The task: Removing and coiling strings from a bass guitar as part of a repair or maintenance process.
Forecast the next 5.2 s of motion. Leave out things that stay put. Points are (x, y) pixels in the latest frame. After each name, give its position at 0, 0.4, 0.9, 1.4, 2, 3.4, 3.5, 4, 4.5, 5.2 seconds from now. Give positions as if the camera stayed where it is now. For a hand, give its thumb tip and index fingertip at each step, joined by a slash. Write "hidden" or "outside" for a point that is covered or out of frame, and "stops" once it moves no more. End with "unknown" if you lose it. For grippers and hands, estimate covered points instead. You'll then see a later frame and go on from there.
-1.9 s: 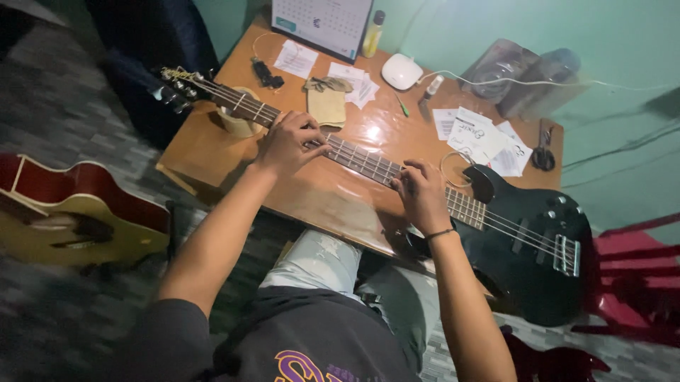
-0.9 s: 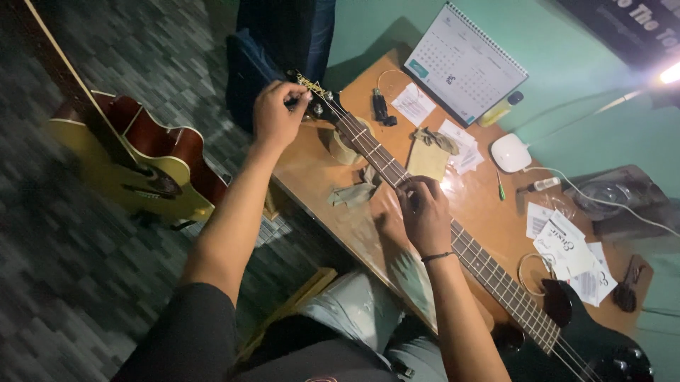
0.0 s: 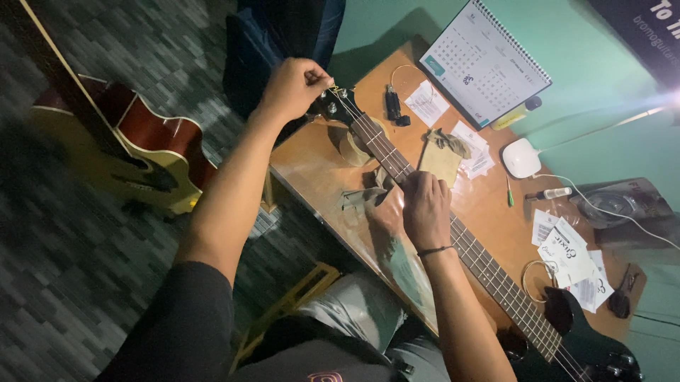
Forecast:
metal bass string: (456, 228) (456, 228) (444, 207) (439, 202) (451, 217) (464, 234) (464, 231) (460, 229) (463, 233) (456, 230)
left hand: (332, 80)/(328, 81) (329, 81)/(328, 84) (302, 100)/(301, 94) (301, 101)/(300, 98) (306, 110)/(301, 102) (306, 111)/(302, 101) (306, 112)/(302, 101) (295, 102)/(302, 113) (303, 105)/(296, 103) (307, 103)/(312, 86)
right hand: (406, 182)/(410, 186) (396, 175)/(396, 173) (351, 111)/(350, 104) (334, 88)/(334, 83) (330, 80)/(326, 74) (322, 83)/(326, 84) (321, 84)/(327, 84) (321, 83)/(326, 84) (321, 84)/(321, 80) (317, 85)/(315, 84)

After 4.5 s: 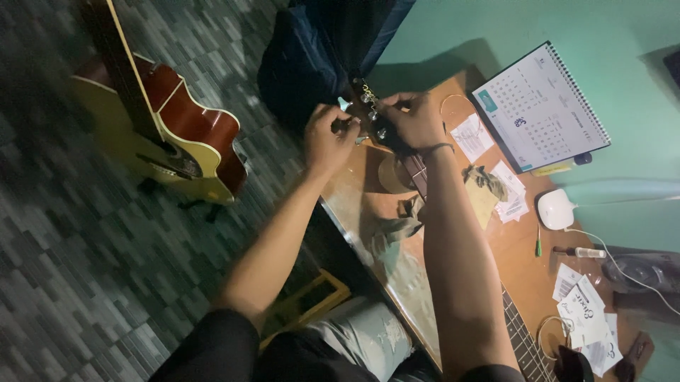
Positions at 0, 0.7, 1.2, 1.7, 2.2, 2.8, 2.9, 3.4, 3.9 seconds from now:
metal bass string: (506, 294) (500, 289) (500, 291) (504, 294) (491, 274) (480, 256) (481, 257) (479, 253) (475, 250)
left hand: (355, 123)/(348, 120) (362, 123)/(371, 108) (363, 123)/(370, 110) (363, 123)/(366, 115) stops
right hand: (380, 107)/(381, 102) (378, 109)/(376, 106) (384, 111)/(384, 99) (378, 110)/(377, 107) (386, 118)/(382, 111) (380, 144)/(384, 132) (385, 148)/(388, 139) (398, 150)/(389, 141) (391, 144)/(384, 134)

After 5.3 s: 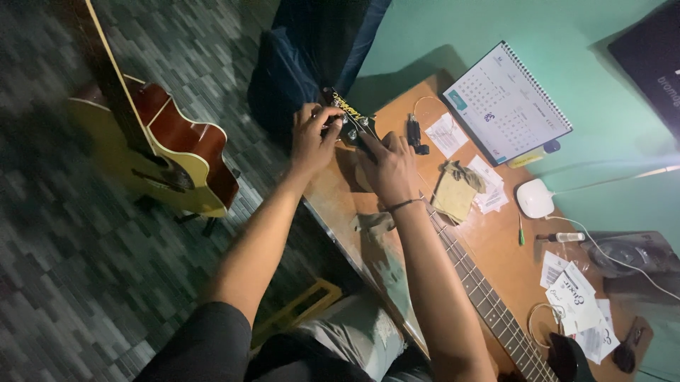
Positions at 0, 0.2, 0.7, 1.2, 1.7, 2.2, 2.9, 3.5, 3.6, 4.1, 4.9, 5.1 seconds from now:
metal bass string: (452, 238) (450, 237) (452, 240) (451, 236) (455, 239) (466, 230) (460, 250) (461, 255) (461, 256) (463, 260) stops
left hand: (340, 125)/(341, 115) (338, 123)/(340, 116) (343, 112)/(333, 112) (339, 113)/(342, 112) (343, 124)/(342, 115) (341, 124)/(341, 115) (320, 118)/(318, 118) (318, 121)/(318, 136) (322, 131)/(319, 125) (330, 133)/(323, 143) (316, 124)/(321, 145) (312, 122)/(326, 139)
right hand: (362, 153)/(364, 140) (361, 156)/(361, 138) (360, 154)/(359, 136) (359, 152)/(365, 143) (362, 153)/(368, 147) (370, 162)/(372, 146) (370, 165)/(374, 154) (371, 168)/(377, 163) stops

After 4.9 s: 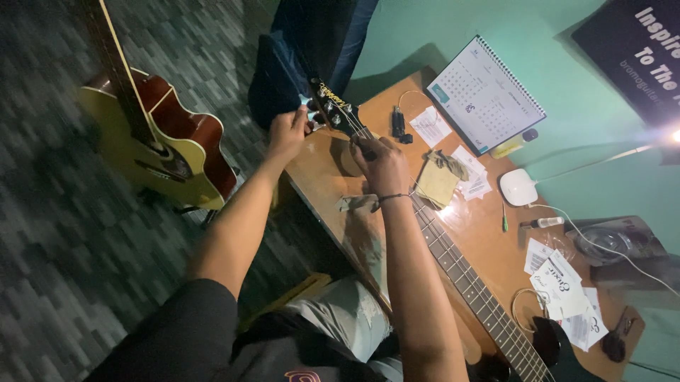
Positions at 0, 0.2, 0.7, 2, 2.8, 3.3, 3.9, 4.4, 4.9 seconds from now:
left hand: (304, 109)/(310, 130) (300, 105)/(314, 124) (295, 107)/(316, 112) (310, 116)/(311, 120) (300, 110)/(314, 112) (301, 113)/(315, 126) (300, 105)/(311, 124) (303, 110)/(318, 115) (302, 112)/(308, 130)

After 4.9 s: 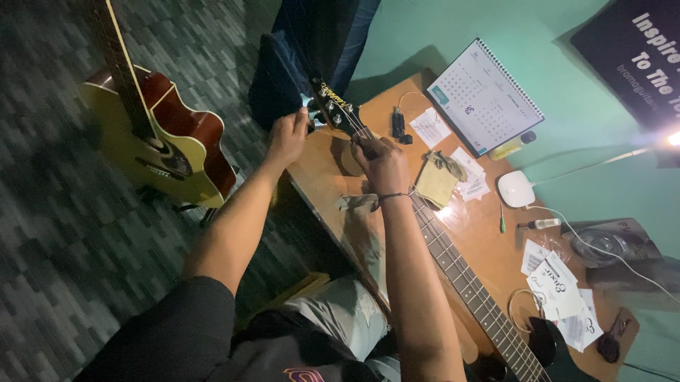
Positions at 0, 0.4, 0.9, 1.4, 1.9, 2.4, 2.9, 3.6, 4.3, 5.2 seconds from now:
left hand: (305, 111)/(311, 129) (303, 109)/(318, 109) (312, 111)/(310, 131) (314, 114)/(312, 119) (316, 116)/(310, 114) (313, 118)/(309, 107) (314, 115)/(309, 123) (313, 111)/(312, 126) (313, 119)/(311, 115) (316, 120)/(308, 113)

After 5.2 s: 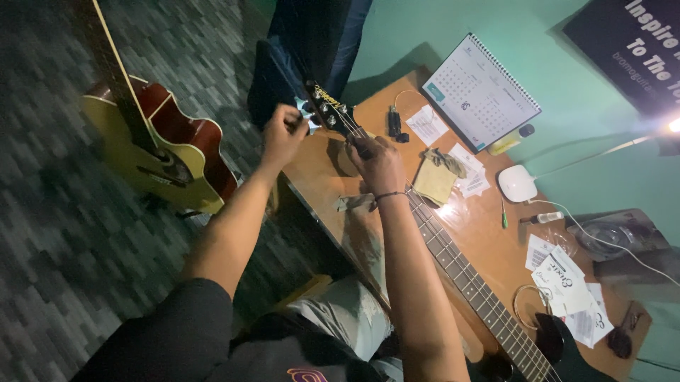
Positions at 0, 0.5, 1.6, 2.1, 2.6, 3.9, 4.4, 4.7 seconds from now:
left hand: (308, 123)/(300, 116) (306, 119)/(302, 121) (303, 115)/(303, 119) (303, 111)/(303, 132) (307, 121)/(300, 117) (304, 116)/(304, 124) (343, 151)/(351, 126) (339, 151)/(352, 127)

